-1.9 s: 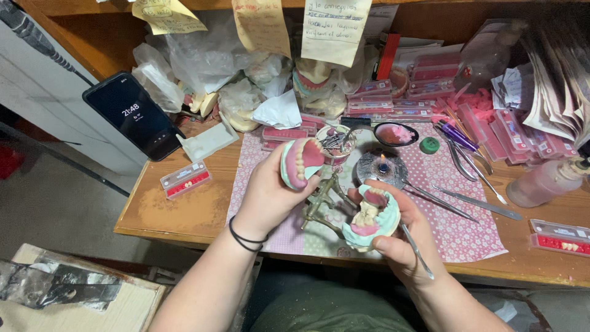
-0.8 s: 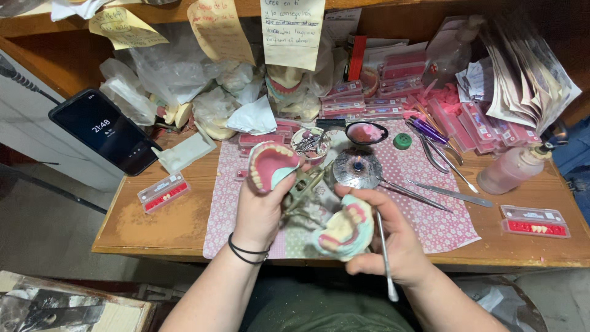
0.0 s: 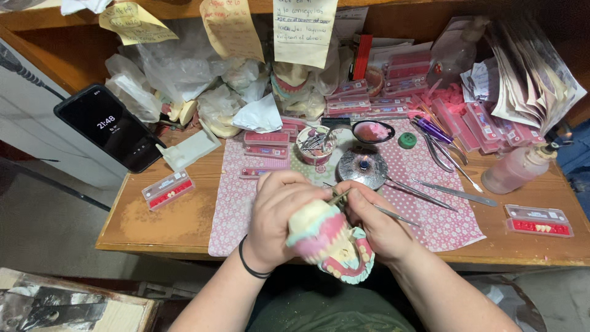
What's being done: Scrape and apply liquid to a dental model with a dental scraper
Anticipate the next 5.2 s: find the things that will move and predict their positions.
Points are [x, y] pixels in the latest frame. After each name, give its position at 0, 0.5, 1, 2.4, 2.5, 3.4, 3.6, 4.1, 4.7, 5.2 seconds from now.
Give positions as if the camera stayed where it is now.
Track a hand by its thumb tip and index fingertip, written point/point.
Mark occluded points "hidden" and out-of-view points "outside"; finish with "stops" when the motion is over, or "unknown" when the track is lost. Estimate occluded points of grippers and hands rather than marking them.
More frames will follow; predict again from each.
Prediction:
upper denture model on metal hinge arm: [317, 230] [243, 171] [242, 176] [235, 170] stops
lower denture model on brass articulator frame: [349, 257] [360, 247] [360, 228] [312, 171] [310, 169] [311, 175] [312, 175] [311, 176] [314, 179] [307, 177]
thin metal dental scraper: [387, 211] [424, 214] [442, 212] [428, 166] [429, 172] stops
plastic squeeze bottle with pink liquid: [516, 168] [516, 168] [516, 168] [516, 168] [516, 168] [494, 169] [389, 196] [358, 192] [351, 201] [353, 201]
left hand: [327, 245]/[329, 192] [268, 186]/[257, 170] [256, 191]/[231, 170] [329, 200]/[292, 144] [327, 196]/[289, 143] [319, 197]/[286, 152] [317, 197]/[287, 154] [316, 200]/[289, 155] [315, 199]/[291, 160] [318, 198]/[282, 159]
right hand: [353, 189]/[331, 199] [383, 184]/[359, 192] [409, 180]/[390, 177] [434, 178]/[449, 174] [435, 180]/[441, 176] [471, 181]/[510, 159] [383, 219]/[402, 180] [351, 215]/[373, 182] [344, 224]/[366, 192] [346, 223]/[368, 191]

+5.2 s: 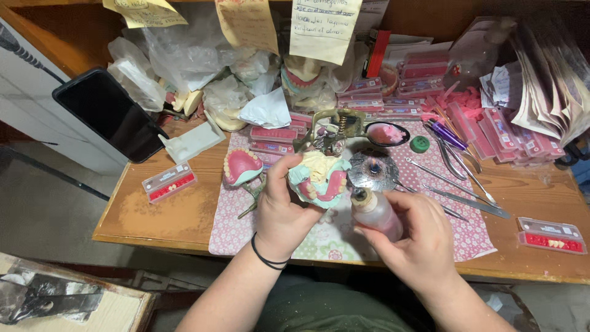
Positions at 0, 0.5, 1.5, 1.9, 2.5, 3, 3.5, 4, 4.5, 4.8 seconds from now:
lower denture model on brass articulator frame: [319, 179] [315, 182] [320, 181] [332, 176] [328, 174] [325, 173] [322, 170] [318, 167] [329, 173] [333, 177]
plastic squeeze bottle with pink liquid: [376, 214] [379, 209] [380, 221] [389, 212] [378, 217] [365, 223] [373, 218] [372, 224] [549, 180] [532, 174]
left hand: [329, 201]/[294, 159] [336, 207]/[294, 165] [334, 212]/[306, 151] [325, 211]/[304, 181] [325, 208]/[288, 148] [323, 205]/[288, 160] [328, 199]/[293, 151] [328, 196]/[306, 149] [337, 201]/[304, 152] [331, 204]/[302, 151]
right hand: [358, 230]/[382, 198] [363, 223]/[389, 192] [362, 237]/[387, 204] [370, 229]/[402, 196] [362, 234]/[388, 201] [350, 244]/[374, 207] [355, 235]/[382, 202] [355, 239]/[387, 206] [515, 188]/[558, 172] [521, 186]/[538, 166]

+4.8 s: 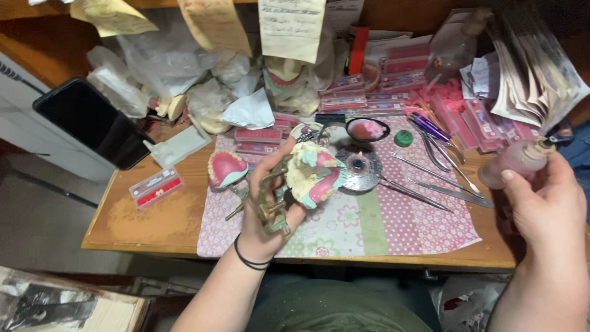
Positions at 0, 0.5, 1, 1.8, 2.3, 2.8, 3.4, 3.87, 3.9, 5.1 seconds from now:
upper denture model on metal hinge arm: [227, 169] [227, 169] [227, 169] [227, 169] [227, 169] [227, 169] [231, 167] [238, 178] [240, 176] [331, 197]
lower denture model on brass articulator frame: [315, 174] [307, 185] [305, 169] [307, 165] [319, 167] [206, 193] [197, 210] [200, 205] stops
plastic squeeze bottle with pink liquid: [516, 162] [510, 163] [504, 165] [375, 207] [513, 170] [501, 174] stops
left hand: [314, 201]/[283, 151] [297, 215]/[277, 178] [301, 201]/[273, 157] [291, 202]/[277, 155] [321, 197]/[280, 157] [232, 220]/[188, 188] [214, 236]/[184, 217] [209, 233]/[168, 200] [210, 231]/[168, 201] [343, 229]/[327, 168]
right hand: [506, 175]/[522, 154] [492, 193]/[521, 196] [477, 175]/[528, 161] [361, 224]/[390, 188] [507, 177]/[543, 156] [445, 205]/[462, 196] [248, 208]/[273, 198] [267, 180]/[289, 193] [269, 179]/[291, 193] [523, 177]/[567, 185]

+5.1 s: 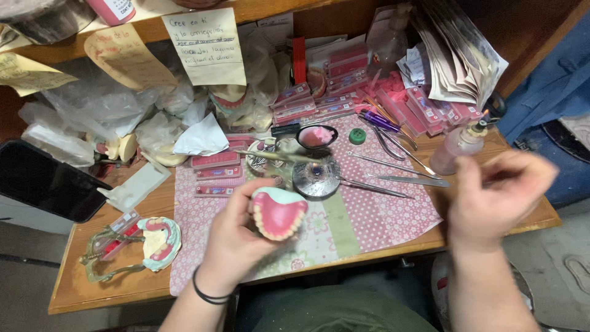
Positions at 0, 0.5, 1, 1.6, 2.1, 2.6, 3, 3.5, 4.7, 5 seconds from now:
upper denture model on metal hinge arm: [277, 213] [257, 199] [257, 202] [252, 201] [256, 200] [253, 203] [251, 203] [247, 199] [245, 195] [249, 195]
plastic squeeze bottle with pink liquid: [458, 148] [402, 185] [340, 211] [328, 221] [330, 209] [332, 208] [320, 215] [325, 215] [311, 223] [308, 226]
left hand: [300, 241]/[274, 184] [280, 222]/[251, 173] [281, 224]/[253, 176] [277, 222]/[242, 176] [275, 218]/[245, 176] [278, 222]/[242, 179] [278, 219]/[237, 181] [268, 211]/[229, 183] [270, 205]/[224, 183] [266, 201]/[227, 185]
right hand: [455, 156]/[492, 157] [373, 199]/[401, 164] [312, 235]/[329, 192] [297, 248]/[313, 205] [297, 236]/[316, 194] [305, 230]/[322, 192] [290, 244]/[308, 197] [292, 246]/[310, 201] [280, 259]/[297, 207] [276, 256]/[293, 210]

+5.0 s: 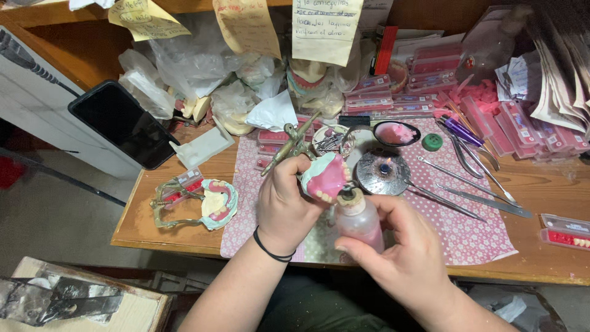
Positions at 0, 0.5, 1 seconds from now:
plastic squeeze bottle with pink liquid: [358, 222] [364, 220] [371, 220]
left hand: [332, 188]/[301, 164] [328, 189]/[299, 172] [322, 185]/[294, 174]
right hand: [340, 246]/[365, 204] [343, 244]/[370, 206] [350, 244]/[378, 205]

